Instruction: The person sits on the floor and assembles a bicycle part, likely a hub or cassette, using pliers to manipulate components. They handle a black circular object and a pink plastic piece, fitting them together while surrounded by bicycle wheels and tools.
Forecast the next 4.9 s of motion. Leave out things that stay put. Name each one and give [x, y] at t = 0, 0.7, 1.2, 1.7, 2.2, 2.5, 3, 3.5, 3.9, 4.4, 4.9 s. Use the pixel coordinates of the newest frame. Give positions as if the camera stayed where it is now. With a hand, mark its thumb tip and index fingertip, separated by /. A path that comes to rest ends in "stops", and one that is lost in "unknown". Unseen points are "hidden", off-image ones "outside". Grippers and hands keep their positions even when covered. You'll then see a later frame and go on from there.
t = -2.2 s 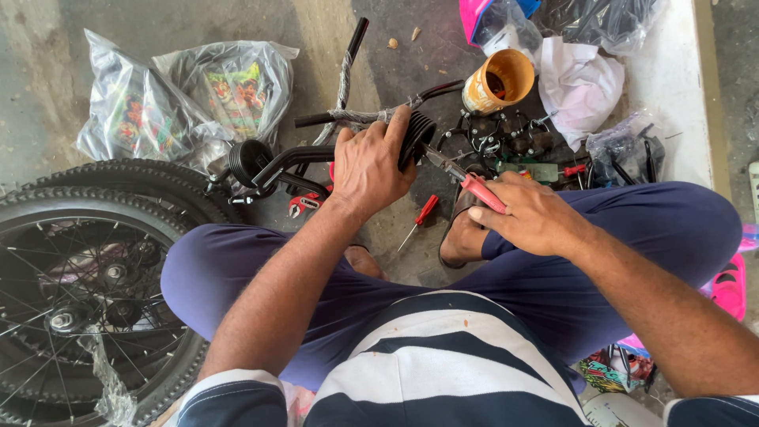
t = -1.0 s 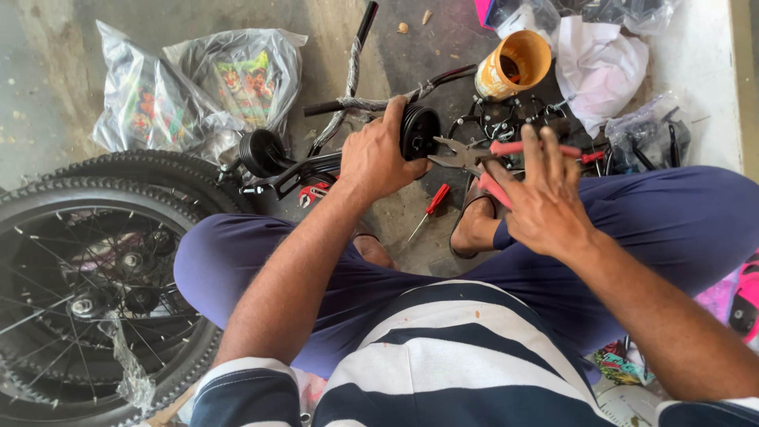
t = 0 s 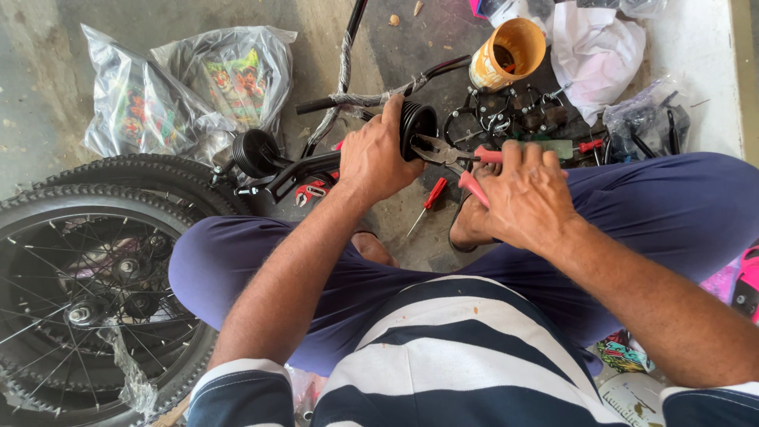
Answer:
red-handled pliers: [463, 161] [464, 154] [460, 156] [458, 158] [461, 161] [482, 155] [478, 154] [477, 150] [458, 159] stops
black ribbed wheel on axle frame: [416, 129] [413, 134] [414, 133] [413, 136] [414, 138] [412, 119] [406, 110] stops
left hand: [420, 165]/[395, 95] [420, 172]/[391, 102] [419, 172]/[388, 102] [417, 172]/[391, 109] [419, 178]/[394, 107] [417, 151]/[386, 80] [406, 134]/[385, 76] [407, 130]/[380, 83] stops
right hand: [472, 194]/[491, 185] [492, 180]/[481, 150] [482, 193]/[477, 151] [474, 189]/[480, 154] [499, 171]/[506, 158] [481, 190]/[503, 186] [470, 203]/[470, 162] [464, 191]/[471, 156] [448, 200]/[464, 198] [444, 200]/[445, 187] [443, 199]/[446, 199]

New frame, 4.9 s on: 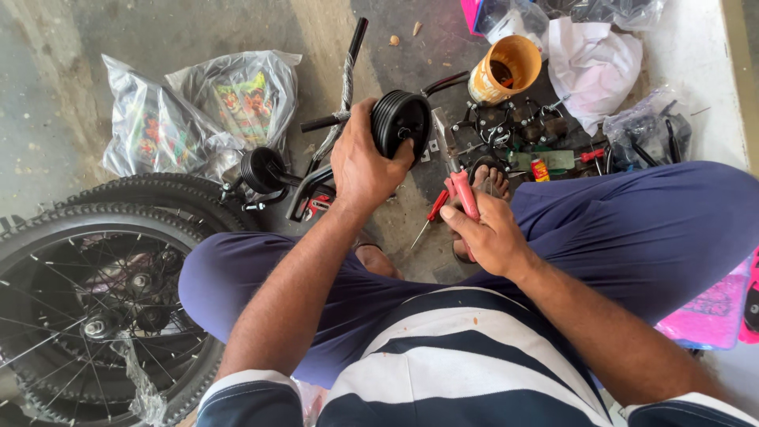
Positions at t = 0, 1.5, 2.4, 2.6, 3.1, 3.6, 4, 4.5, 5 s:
red-handled pliers: [457, 173] [464, 164] [458, 170] [453, 168] [409, 210] stops
black ribbed wheel on axle frame: [401, 125] [410, 124] [398, 119] [348, 96] [369, 95] [374, 97] [361, 100] [403, 125] [412, 133]
pink plastic hubcap: [334, 169] [334, 169] [334, 169] [334, 169] [342, 142] [350, 113] [356, 88] [315, 149] [326, 157]
left hand: [408, 143]/[376, 101] [407, 154]/[389, 102] [403, 137]/[373, 96] [356, 99]/[331, 88] [294, 100]/[333, 96] [308, 96]/[356, 86] [300, 93]/[331, 81] [399, 135]/[389, 101] [422, 153]/[407, 119]
right hand: [444, 210]/[448, 210] [480, 212]/[465, 168] [468, 217]/[459, 171] [460, 202]/[462, 174] [389, 195]/[395, 181] [390, 187]/[398, 177] [460, 85]/[459, 65] [438, 119]/[446, 97] [417, 150]/[427, 122]

